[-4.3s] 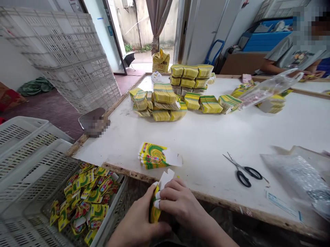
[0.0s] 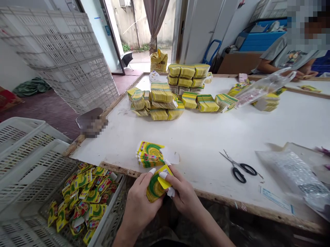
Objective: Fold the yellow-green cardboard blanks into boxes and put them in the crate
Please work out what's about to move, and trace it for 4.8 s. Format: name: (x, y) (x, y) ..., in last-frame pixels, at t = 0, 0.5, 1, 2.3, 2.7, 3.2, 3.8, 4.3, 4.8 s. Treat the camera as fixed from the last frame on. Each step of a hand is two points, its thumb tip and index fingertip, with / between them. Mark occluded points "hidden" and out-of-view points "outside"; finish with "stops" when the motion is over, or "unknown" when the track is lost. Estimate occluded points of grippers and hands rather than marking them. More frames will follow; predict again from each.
yellow-green cardboard box blank: (158, 184) (158, 183) (158, 183) (150, 183) hidden hidden hidden hidden hidden
yellow-green cardboard box blank: (152, 152) (152, 152) (152, 152) (152, 152) (152, 152) (155, 153) (156, 152) (143, 159) (139, 172)
left hand: (159, 190)/(156, 173) (158, 191)/(158, 174) (156, 191)/(156, 174) (150, 191)/(143, 177) (111, 177)/(91, 168) (152, 170)/(153, 150) (155, 167)/(152, 147) (132, 169)/(126, 153) unknown
right hand: (168, 186)/(159, 174) (168, 188)/(163, 183) (167, 193)/(160, 184) (152, 184)/(154, 164) (162, 171)/(160, 171) (153, 175)/(147, 171) (170, 158)/(161, 154) (162, 168)/(158, 156) (147, 192)/(150, 176)

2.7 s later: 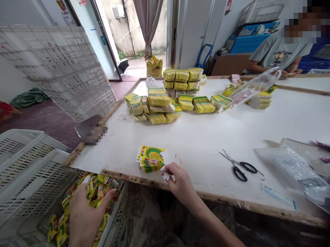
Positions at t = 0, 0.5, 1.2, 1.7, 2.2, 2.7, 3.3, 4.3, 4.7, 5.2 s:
yellow-green cardboard box blank: (153, 156) (156, 158) (157, 156) (144, 164) (141, 178) (154, 175) (151, 187) (162, 202) (165, 188) (165, 184)
left hand: (113, 185)/(92, 177) (154, 175)/(153, 154) (156, 171)/(152, 152) (133, 175)/(126, 159) unknown
right hand: (164, 175)/(161, 175) (154, 180)/(148, 176) (171, 162)/(161, 158) (163, 172)/(158, 160) (150, 198)/(151, 181) (162, 184)/(162, 180) (170, 188)/(165, 195) (167, 183)/(161, 193) (172, 184)/(176, 182) (175, 184)/(176, 183)

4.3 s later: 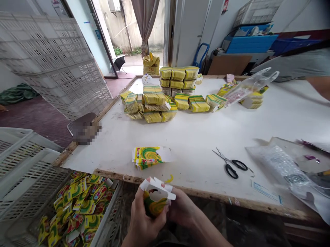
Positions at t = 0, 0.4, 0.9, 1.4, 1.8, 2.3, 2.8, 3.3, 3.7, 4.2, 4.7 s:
yellow-green cardboard box blank: (155, 200) (158, 187) (158, 183) (156, 187) (157, 191) (161, 195) (162, 195) (159, 192) (158, 188) stops
left hand: (160, 202)/(146, 181) (155, 188)/(154, 175) (154, 185)/(161, 178) (157, 189)/(147, 171) (159, 195)/(152, 178) (161, 198)/(155, 180) (160, 199)/(156, 180) (164, 199)/(157, 175) (157, 195)/(152, 178) (160, 198)/(154, 178) (156, 197)/(154, 178)
right hand: (160, 181)/(154, 191) (165, 182)/(169, 180) (169, 182)/(169, 181) (169, 192)/(166, 193) (166, 186)/(164, 184) (168, 193)/(159, 183) (166, 192)/(162, 180) (167, 194)/(160, 185) (171, 184)/(165, 176) (163, 205)/(160, 188) (171, 178)/(162, 173)

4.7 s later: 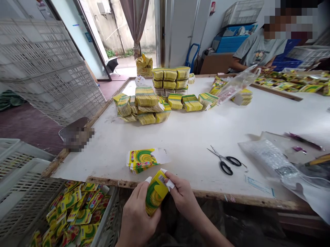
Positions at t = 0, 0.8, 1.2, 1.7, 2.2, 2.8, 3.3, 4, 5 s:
right hand: (166, 181)/(157, 176) (167, 194)/(158, 194) (169, 195)/(159, 198) (168, 192)/(156, 191) (162, 199)/(155, 189) (165, 183)/(160, 170) (159, 187)/(156, 169) (159, 164)/(150, 154) (157, 163)/(148, 153)

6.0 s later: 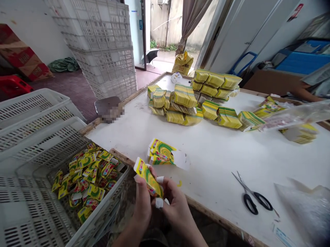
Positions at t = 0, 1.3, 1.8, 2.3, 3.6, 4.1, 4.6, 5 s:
yellow-green cardboard box blank: (148, 178) (168, 190) (169, 192) (171, 200) (173, 195) (167, 188) (166, 192) (165, 190)
left hand: (135, 180)/(153, 173) (170, 199)/(164, 174) (172, 200)/(163, 173) (168, 202)/(170, 193) (168, 202)/(170, 177) (159, 195)/(163, 177) (158, 200)/(165, 182) (156, 198)/(164, 180)
right hand: (152, 201)/(156, 183) (183, 185)/(183, 189) (188, 196)/(175, 188) (173, 202)/(167, 186) (173, 203)/(168, 187) (180, 194)/(180, 174) (180, 197)/(171, 193) (179, 199)/(167, 189)

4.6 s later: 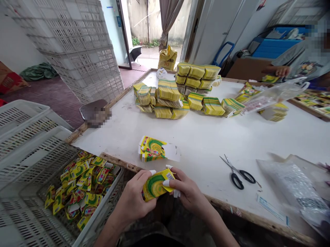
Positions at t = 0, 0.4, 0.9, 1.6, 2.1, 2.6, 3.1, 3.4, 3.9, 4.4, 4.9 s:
yellow-green cardboard box blank: (157, 185) (156, 183) (154, 180) (152, 177) (158, 180) (157, 179) (157, 181) (158, 181) (160, 183) hidden hidden
yellow-green cardboard box blank: (154, 148) (154, 148) (154, 148) (154, 148) (154, 148) (154, 148) (154, 148) (154, 148) (154, 148) (155, 146) (129, 177)
left hand: (152, 194)/(156, 176) (150, 192)/(156, 174) (152, 188)/(153, 170) (148, 177)/(139, 166) (154, 184)/(150, 174) (154, 183)/(149, 174) (154, 187)/(149, 178) (155, 187)/(149, 178) (158, 188)/(154, 177) (93, 179)/(78, 184) (116, 184)/(131, 164)
right hand: (172, 187)/(163, 185) (172, 189)/(159, 182) (167, 185)/(159, 172) (170, 183)/(160, 182) (166, 184)/(169, 160) (170, 177)/(168, 160) (169, 173)/(163, 165) (170, 168)/(164, 163) (167, 173)/(166, 167) (168, 158)/(162, 147) (155, 191)/(145, 168)

